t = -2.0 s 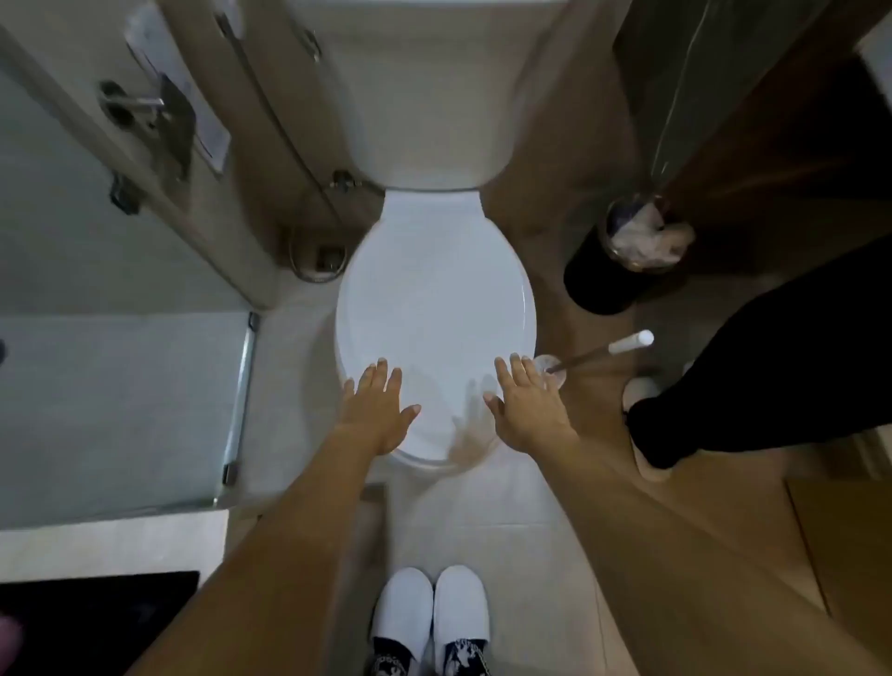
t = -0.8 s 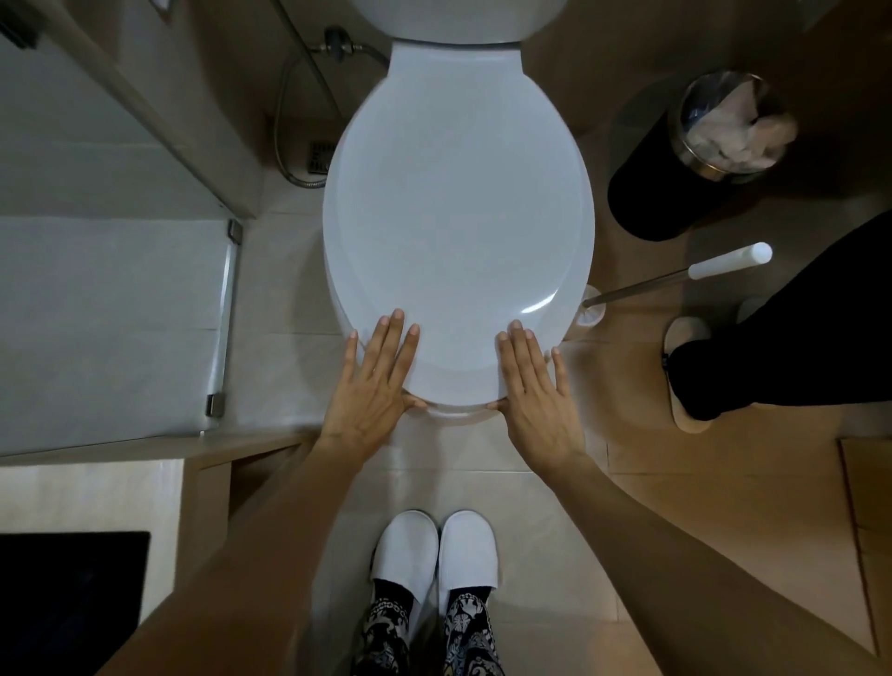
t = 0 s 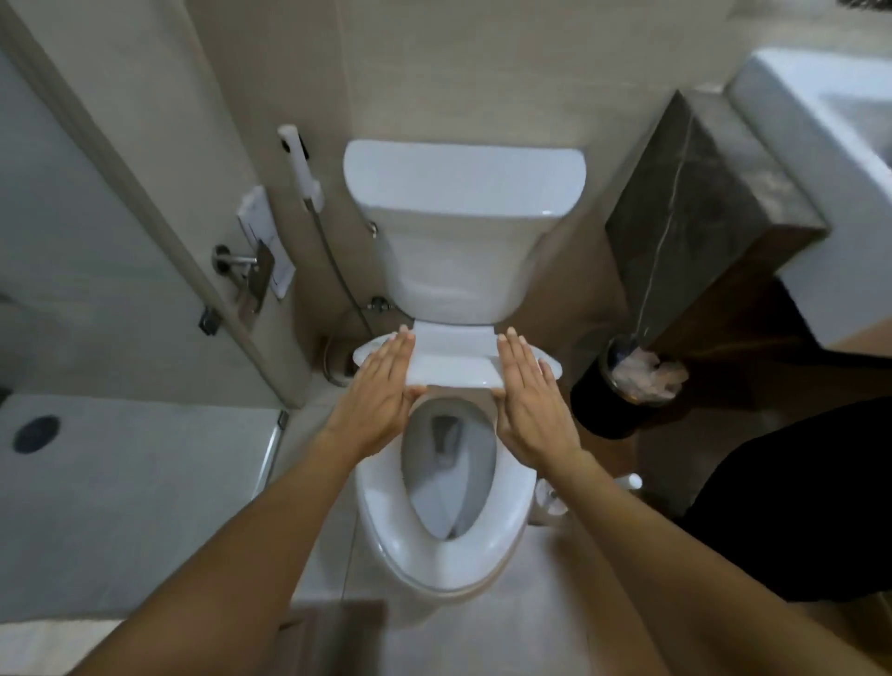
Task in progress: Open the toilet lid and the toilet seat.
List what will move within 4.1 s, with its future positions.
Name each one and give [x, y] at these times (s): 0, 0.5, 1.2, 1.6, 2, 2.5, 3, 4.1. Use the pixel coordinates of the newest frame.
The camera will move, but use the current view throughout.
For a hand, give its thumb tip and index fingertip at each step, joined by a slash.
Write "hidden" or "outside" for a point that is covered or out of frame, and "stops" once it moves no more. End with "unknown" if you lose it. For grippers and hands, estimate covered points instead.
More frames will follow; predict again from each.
white toilet lid: [456, 365] [460, 271] [463, 251] [466, 273] stops
white toilet seat: [446, 488] [446, 488] [446, 488] [446, 488] [446, 488] [446, 488] [446, 488] [450, 452]
left hand: [427, 379]/[407, 335] [435, 206]/[424, 177] [443, 168]/[430, 140] [441, 168]/[424, 132] [438, 278]/[422, 237] [422, 456]/[412, 419] [419, 575]/[412, 525] [407, 572]/[412, 522]
right hand: [498, 384]/[504, 338] [504, 209]/[519, 180] [502, 163]/[517, 145] [504, 183]/[524, 156] [513, 292]/[531, 262] [491, 459]/[503, 428] [470, 564]/[478, 526] [480, 588]/[481, 535]

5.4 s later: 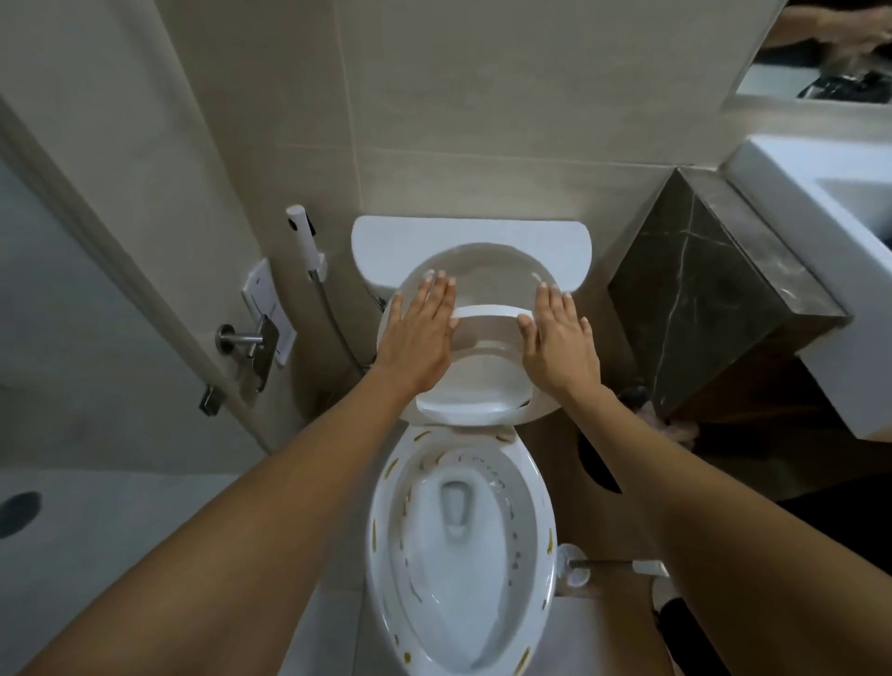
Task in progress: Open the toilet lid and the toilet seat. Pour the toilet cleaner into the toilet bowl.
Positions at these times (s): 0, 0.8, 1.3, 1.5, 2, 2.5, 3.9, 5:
white toilet seat: [474, 362] [474, 341] stops
left hand: [452, 313]/[449, 275] [467, 267]/[452, 230] [460, 266]/[438, 230] [439, 309]/[415, 268] [180, 551]/[115, 492] outside outside outside
right hand: [522, 313]/[544, 284] [520, 256]/[530, 232] [530, 274]/[537, 241] [533, 287]/[543, 256] [336, 421]/[349, 356] outside outside outside

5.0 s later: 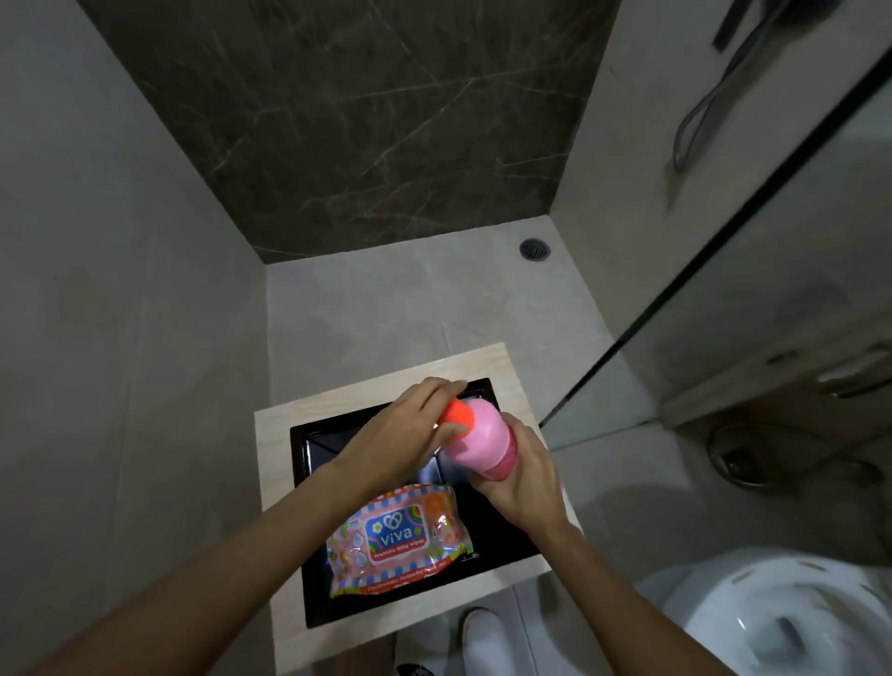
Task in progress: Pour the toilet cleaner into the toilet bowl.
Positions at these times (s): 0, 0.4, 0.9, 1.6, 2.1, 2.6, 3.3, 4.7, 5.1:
pink toilet cleaner bottle: [488, 446] [595, 513] [798, 648] outside outside outside outside outside outside
orange bottle cap: [457, 417] [577, 470] [820, 599] outside outside [811, 648] [770, 626] [811, 642] [814, 666]
left hand: [461, 424]/[461, 390] [583, 479]/[593, 446] [817, 613]/[843, 576] outside outside [789, 645]/[806, 631] [750, 625]/[769, 615] [788, 641]/[809, 631] [791, 661]/[812, 654]
right hand: [466, 474]/[492, 418] [574, 555]/[617, 475] outside/[865, 620] outside outside outside outside outside outside

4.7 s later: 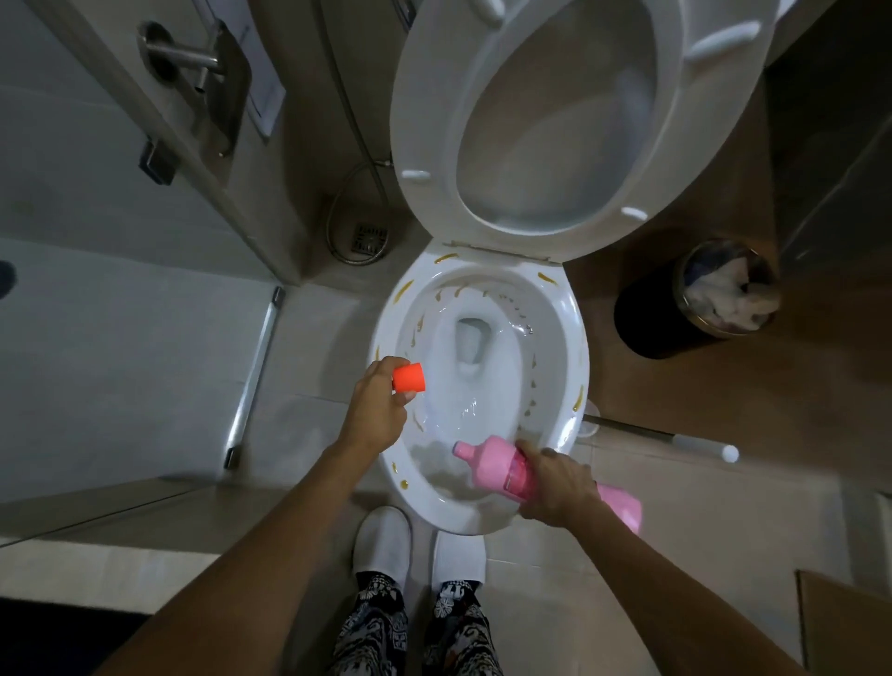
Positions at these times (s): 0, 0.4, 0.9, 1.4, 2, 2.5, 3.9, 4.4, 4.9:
pink toilet cleaner bottle: [537, 481] [585, 469] [579, 380] [521, 324] [489, 357] [487, 378] [460, 407] [392, 436] [227, 531]
orange bottle cap: [408, 378] [430, 387] [433, 378] [420, 361] [392, 304] [431, 330] [410, 384] [298, 448] outside
left hand: [403, 395]/[407, 367] [420, 402]/[427, 375] [426, 393]/[430, 366] [413, 378]/[418, 353] [383, 322]/[388, 291] [405, 340]/[435, 306] [430, 393]/[420, 343] [305, 461]/[294, 412] outside
right hand: [522, 508]/[519, 446] [560, 499]/[577, 444] [562, 396]/[587, 363] [501, 339]/[521, 299] [463, 372]/[494, 314] [464, 404]/[493, 333] [435, 439]/[466, 355] [365, 495]/[376, 383] [152, 654]/[123, 504]

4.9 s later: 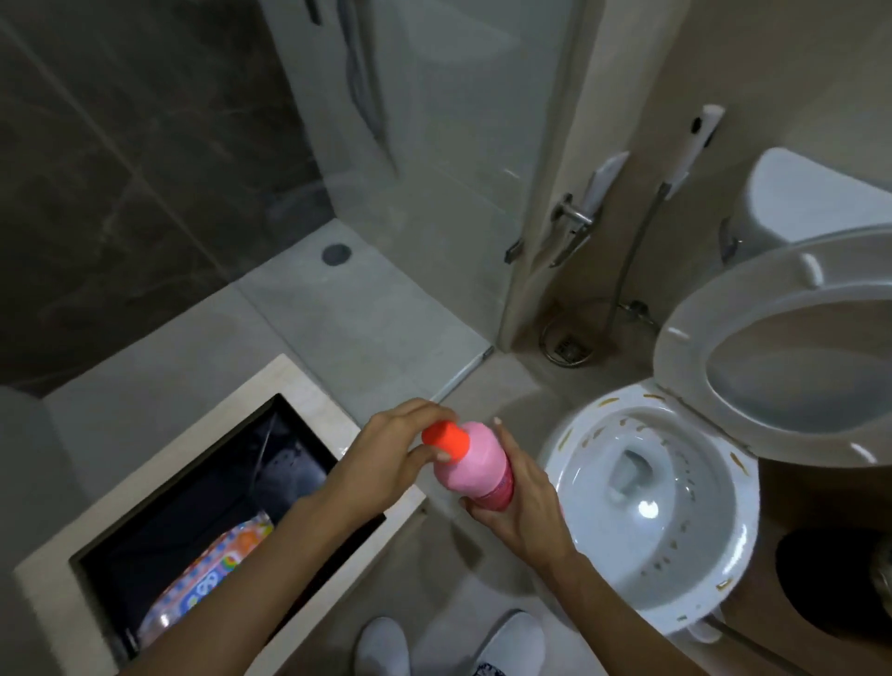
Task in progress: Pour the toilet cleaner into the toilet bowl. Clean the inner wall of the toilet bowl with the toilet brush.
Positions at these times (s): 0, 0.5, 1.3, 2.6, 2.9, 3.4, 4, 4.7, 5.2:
pink toilet cleaner bottle: [482, 471] [332, 479] [259, 424] [249, 438] [249, 438] [249, 438] hidden hidden hidden
orange bottle cap: [446, 440] [254, 459] [200, 406] [205, 416] [205, 416] [205, 416] hidden hidden hidden
white toilet brush with metal shaft: [753, 645] [753, 645] [753, 645] [753, 645] [753, 645] [753, 645] [753, 645] [753, 645] [813, 667]
left hand: [447, 456]/[457, 424] [254, 473]/[254, 426] [187, 416]/[192, 382] [268, 428]/[261, 379] [400, 422]/[394, 371] [672, 418]/[656, 363] [867, 487]/[873, 441] outside outside
right hand: [459, 499]/[496, 417] [285, 522]/[321, 432] [204, 455]/[248, 387] [353, 434]/[385, 388] [503, 426]/[535, 388] [768, 471]/[803, 445] outside [871, 672]/outside outside

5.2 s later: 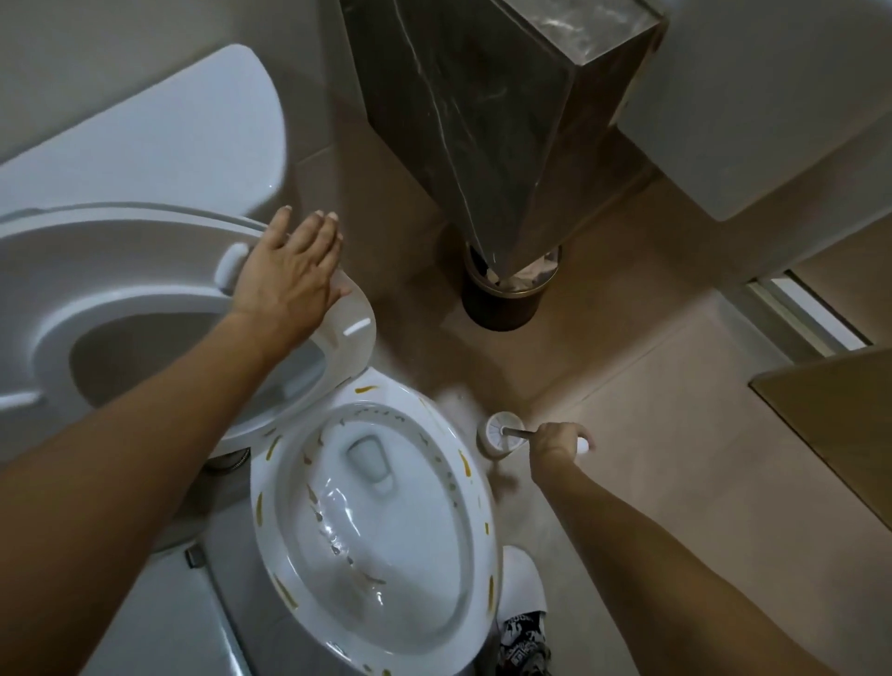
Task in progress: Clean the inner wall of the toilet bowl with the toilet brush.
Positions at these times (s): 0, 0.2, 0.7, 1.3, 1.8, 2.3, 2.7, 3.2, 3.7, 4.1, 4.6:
white toilet brush with metal shaft: [534, 436] [533, 438] [539, 448] [517, 462] [350, 565] [335, 599] [349, 580] [355, 602] [352, 586] [354, 587] [361, 583]
left hand: [352, 280]/[349, 223] [352, 279]/[349, 221] [337, 271]/[321, 198] [100, 295]/[54, 198] [65, 318]/outside [71, 311]/outside [68, 308]/outside [87, 313]/outside [79, 322]/outside [82, 318]/outside [85, 312]/outside
right hand: [555, 460]/[552, 438] [555, 462]/[545, 445] [566, 460]/[561, 445] [609, 481]/[600, 459] [393, 572]/[400, 548] [386, 615]/[381, 589] [401, 592]/[390, 567] [413, 617]/[397, 591] [402, 602]/[389, 580] [404, 589]/[393, 573] [404, 578]/[407, 567]

